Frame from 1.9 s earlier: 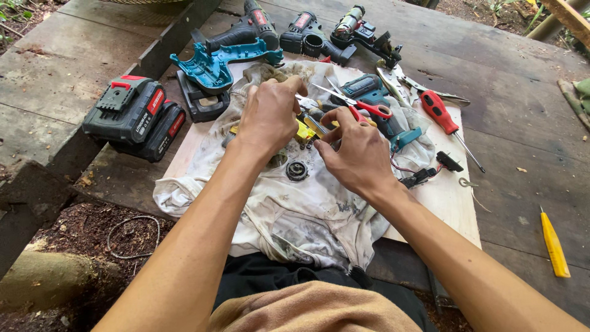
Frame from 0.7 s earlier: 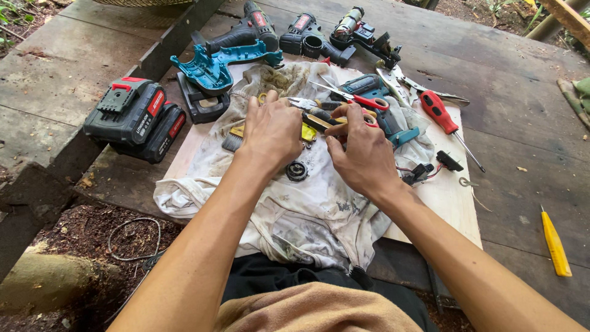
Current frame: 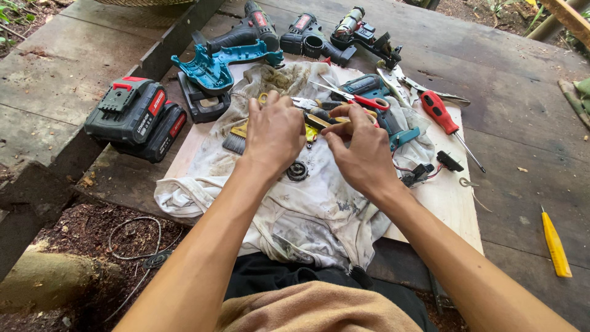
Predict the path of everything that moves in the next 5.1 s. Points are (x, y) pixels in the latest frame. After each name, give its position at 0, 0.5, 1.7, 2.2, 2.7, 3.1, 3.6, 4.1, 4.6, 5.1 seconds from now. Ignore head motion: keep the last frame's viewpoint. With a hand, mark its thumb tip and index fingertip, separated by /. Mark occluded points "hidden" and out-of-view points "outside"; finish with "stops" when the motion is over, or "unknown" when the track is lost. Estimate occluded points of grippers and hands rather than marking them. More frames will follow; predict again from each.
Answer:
left hand: (301, 135)/(300, 133) (302, 114)/(294, 107) (303, 112)/(299, 104) (300, 112)/(300, 103) (297, 125)/(296, 117) (301, 123)/(300, 114) (304, 120)/(299, 118) (302, 118)/(300, 110) (302, 119)/(299, 112) (303, 114)/(298, 112)
right hand: (329, 132)/(334, 112) (324, 106)/(309, 105) (329, 113)/(312, 115) (328, 115)/(311, 116) (320, 135)/(311, 137) (323, 128)/(314, 127) (317, 127)/(308, 125) (325, 125)/(311, 124) (325, 122)/(311, 123) (313, 128)/(321, 111)

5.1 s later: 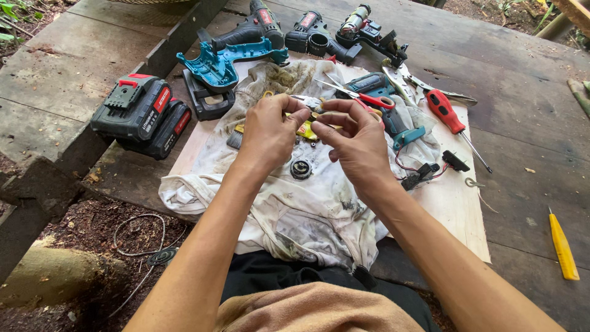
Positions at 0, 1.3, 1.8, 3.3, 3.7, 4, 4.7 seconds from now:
greasy cylindrical drill gearbox housing: hidden (279, 151) (284, 117) (290, 116) (290, 113) stops
tiny metal planet gear: (314, 114) (316, 137) (317, 117) (293, 110) (299, 107) hidden hidden
left hand: (307, 113)/(301, 112) (270, 141)/(298, 129) (289, 132)/(288, 88) (300, 132)/(279, 85) stops
right hand: (316, 128)/(324, 111) (315, 139)/(332, 118) (319, 119)/(339, 96) (298, 106)/(302, 62) (304, 104)/(309, 59) (307, 101)/(309, 60) (308, 103)/(296, 94)

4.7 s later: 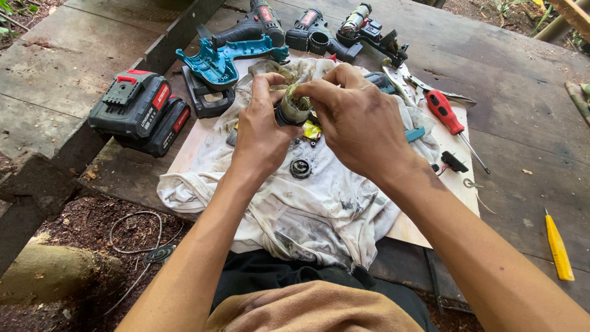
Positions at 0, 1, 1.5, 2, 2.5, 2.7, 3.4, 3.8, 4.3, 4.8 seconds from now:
right hand: (311, 100)/(300, 91) (319, 95)/(309, 87) (319, 97)/(308, 89) (325, 93)/(313, 87) (323, 95)/(312, 86) (320, 97)/(307, 87) (316, 103)/(302, 94) (316, 100)/(305, 94) (321, 95)/(310, 91) (325, 100)/(309, 94)

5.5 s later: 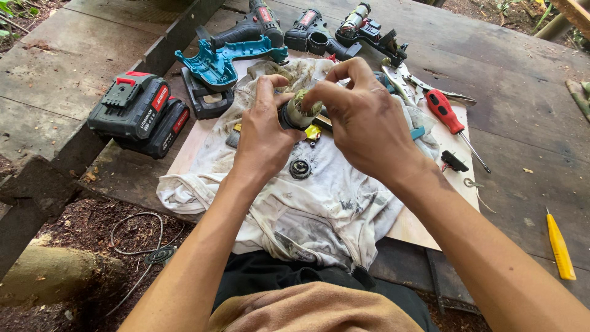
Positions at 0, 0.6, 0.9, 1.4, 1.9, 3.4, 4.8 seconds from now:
greasy cylindrical drill gearbox housing: (298, 111) (298, 110) (297, 109) (294, 112) (293, 114) (285, 103) (285, 105)
left hand: (305, 133)/(284, 81) (303, 131)/(284, 81) (305, 131)/(282, 80) (304, 132)/(284, 82) (304, 131)/(286, 81) (298, 123)/(276, 85) (297, 128)/(271, 86)
right hand: (327, 106)/(310, 105) (328, 108)/(312, 101) (315, 103)/(315, 93) (306, 111)/(310, 97) (308, 110)/(310, 101) (315, 97)/(293, 92) (318, 123)/(326, 123)

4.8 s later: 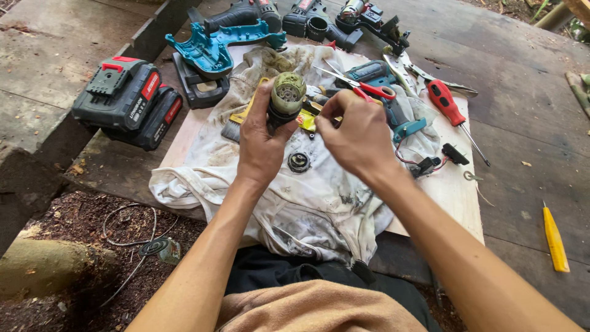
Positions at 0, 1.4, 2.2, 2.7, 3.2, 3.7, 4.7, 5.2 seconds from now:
left hand: (297, 122)/(271, 77) (297, 124)/(282, 81) (297, 124)/(284, 81) (290, 123)/(284, 80) (289, 125)/(287, 83) (295, 122)/(283, 81) (293, 117)/(269, 80) (294, 118)/(270, 81)
right hand: (320, 117)/(328, 117) (305, 95)/(310, 86) (294, 96)/(297, 83) (293, 93)/(292, 84) (290, 93)/(298, 88) (309, 91)/(309, 87) (332, 119)/(341, 108) (318, 131)/(325, 108)

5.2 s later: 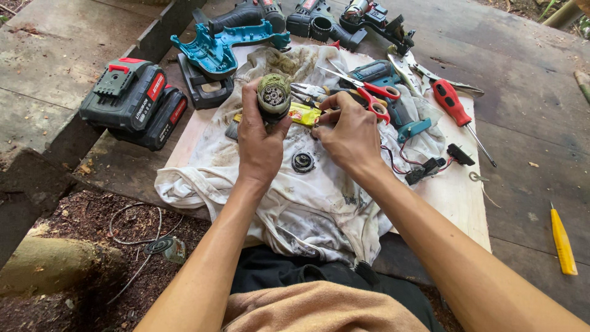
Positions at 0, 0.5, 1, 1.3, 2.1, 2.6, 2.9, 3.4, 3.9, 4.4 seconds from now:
right hand: (317, 130)/(324, 107) (310, 131)/(323, 107) (311, 119)/(326, 107) (308, 121)/(316, 123) (315, 119)/(318, 131) (311, 132)/(318, 122) (318, 133)/(316, 116) (326, 137)/(319, 123) (329, 136)/(319, 127) (331, 136)/(324, 126)

